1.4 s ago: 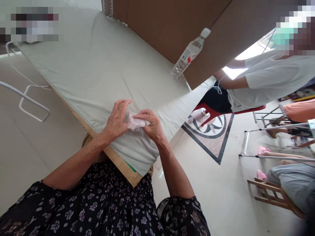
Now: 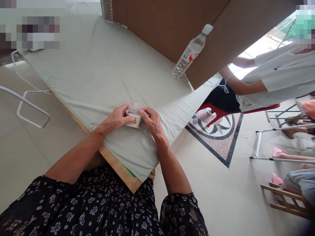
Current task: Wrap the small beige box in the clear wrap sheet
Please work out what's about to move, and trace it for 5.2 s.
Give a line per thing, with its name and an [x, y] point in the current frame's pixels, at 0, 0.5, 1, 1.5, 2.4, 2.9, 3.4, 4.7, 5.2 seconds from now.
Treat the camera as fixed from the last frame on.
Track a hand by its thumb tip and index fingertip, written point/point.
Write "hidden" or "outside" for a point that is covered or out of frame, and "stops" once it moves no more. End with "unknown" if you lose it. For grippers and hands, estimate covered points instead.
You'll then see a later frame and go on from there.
small beige box: [134, 121] [134, 119] [132, 116] [132, 114] [133, 118] [131, 113] [131, 114] [130, 123] [130, 122]
clear bubble wrap sheet: [134, 116] [132, 115] [131, 117] [131, 115] [132, 116] [132, 113] [131, 114] [132, 112] [135, 109]
left hand: [135, 119]/[137, 108] [136, 114]/[135, 105] [133, 111]/[134, 105] [127, 107]/[128, 101] [133, 120]/[133, 103] [130, 115]/[129, 99] [129, 116]/[128, 100] [129, 113]/[132, 101] [126, 106]/[125, 102]
right hand: [139, 109]/[138, 113] [136, 109]/[135, 109] [134, 122]/[131, 114] [144, 118]/[144, 110] [142, 125]/[138, 117] [191, 126]/[188, 118] [137, 114]/[134, 111] [133, 103]/[138, 103] [148, 97]/[146, 102]

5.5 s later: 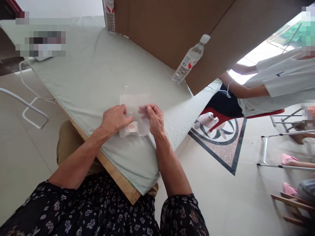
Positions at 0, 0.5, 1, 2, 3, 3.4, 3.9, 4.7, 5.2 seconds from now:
small beige box: [131, 128] [134, 128] [134, 120] [165, 116] [165, 116] [165, 116] [137, 116] [133, 119] [133, 119]
clear bubble wrap sheet: [135, 116] [137, 117] [138, 109] [135, 117] [135, 117] [135, 117] [135, 117] [135, 117] [134, 111]
left hand: [133, 117]/[125, 115] [135, 116]/[126, 110] [119, 99]/[117, 101] [127, 126]/[130, 111] [128, 130]/[130, 113] [127, 133]/[129, 113] [127, 134]/[129, 111] [118, 140]/[121, 120] [128, 124]/[126, 122]
right hand: [147, 104]/[145, 109] [150, 106]/[149, 107] [157, 99]/[156, 101] [140, 125]/[138, 119] [136, 129]/[137, 119] [164, 118]/[169, 110] [133, 122]/[134, 109] [138, 139]/[137, 129] [140, 122]/[139, 125]

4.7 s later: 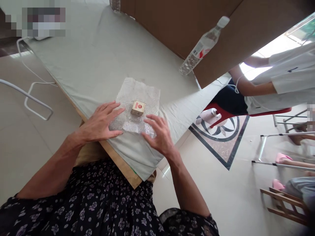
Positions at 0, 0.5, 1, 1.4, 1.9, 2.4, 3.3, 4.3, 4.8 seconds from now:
clear bubble wrap sheet: [137, 106] [140, 99] [141, 101] [142, 102] [138, 102] [139, 101] [148, 107] [142, 102] [140, 100]
left hand: [122, 129]/[126, 110] [132, 114]/[131, 111] [137, 107]/[134, 109] [137, 108]/[134, 110] [121, 107]/[121, 100] [123, 106]/[122, 101] [137, 112]/[138, 112] [137, 115]/[142, 103] [139, 112]/[140, 104]
right hand: [141, 129]/[141, 119] [145, 112]/[144, 115] [142, 107]/[143, 111] [149, 108]/[147, 109] [131, 114]/[131, 113] [130, 113]/[130, 110] [153, 117]/[160, 111] [141, 108]/[148, 98] [144, 115]/[138, 99]

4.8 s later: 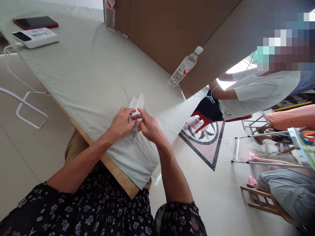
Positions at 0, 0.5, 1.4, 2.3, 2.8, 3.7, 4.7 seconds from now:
clear bubble wrap sheet: [137, 109] [137, 109] [134, 122] [134, 120] [131, 122] [130, 125] [130, 122]
right hand: [139, 123]/[134, 108] [137, 109]/[141, 108] [135, 127]/[133, 121] [135, 122]/[136, 118] [131, 124]/[134, 119] [133, 111]/[134, 114] [129, 127]/[132, 114]

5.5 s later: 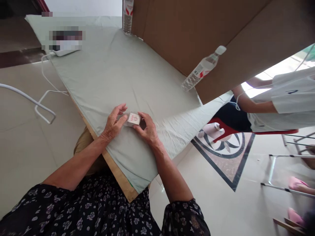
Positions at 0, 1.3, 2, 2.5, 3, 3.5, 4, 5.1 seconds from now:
small beige box: [134, 119] [140, 119] [134, 123] [131, 122] [133, 128] [137, 125] [133, 129] [134, 131]
clear bubble wrap sheet: [133, 119] [138, 119] [135, 124] [132, 121] [134, 126] [139, 118] [135, 120] [141, 119]
left hand: [126, 116]/[126, 105] [128, 122]/[126, 105] [130, 128]/[132, 107] [131, 127]/[132, 107] [134, 128]/[133, 107] [133, 124]/[136, 115] [127, 120]/[134, 112] [137, 120]/[133, 114]
right hand: [133, 126]/[136, 112] [136, 125]/[144, 113] [133, 130]/[138, 116] [135, 122]/[133, 124] [142, 106]/[139, 108] [151, 98]/[149, 99] [134, 116]/[137, 120] [153, 114]/[151, 118]

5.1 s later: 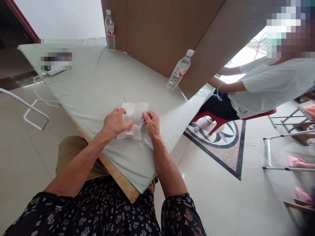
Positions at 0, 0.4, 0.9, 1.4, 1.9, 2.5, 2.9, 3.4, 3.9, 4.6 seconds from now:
small beige box: [129, 131] [130, 130] [131, 129] [130, 126] [130, 126] [151, 118] [159, 119] [159, 119] [157, 120] [127, 125]
clear bubble wrap sheet: [134, 120] [134, 120] [133, 118] [132, 119] [128, 123] stops
left hand: [131, 121]/[126, 116] [116, 110]/[116, 112] [118, 112]/[119, 108] [122, 113]/[123, 106] [119, 134]/[121, 127] [128, 141]/[126, 116] [130, 135]/[128, 114] [125, 136]/[124, 115] [124, 142]/[124, 121] [125, 142]/[123, 118]
right hand: [144, 112]/[143, 117] [146, 111]/[145, 115] [147, 111]/[147, 115] [144, 111]/[143, 109] [140, 137]/[136, 136] [148, 122]/[151, 113] [140, 126]/[142, 112] [134, 139]/[139, 123] [153, 126]/[157, 117] [126, 130]/[124, 120]

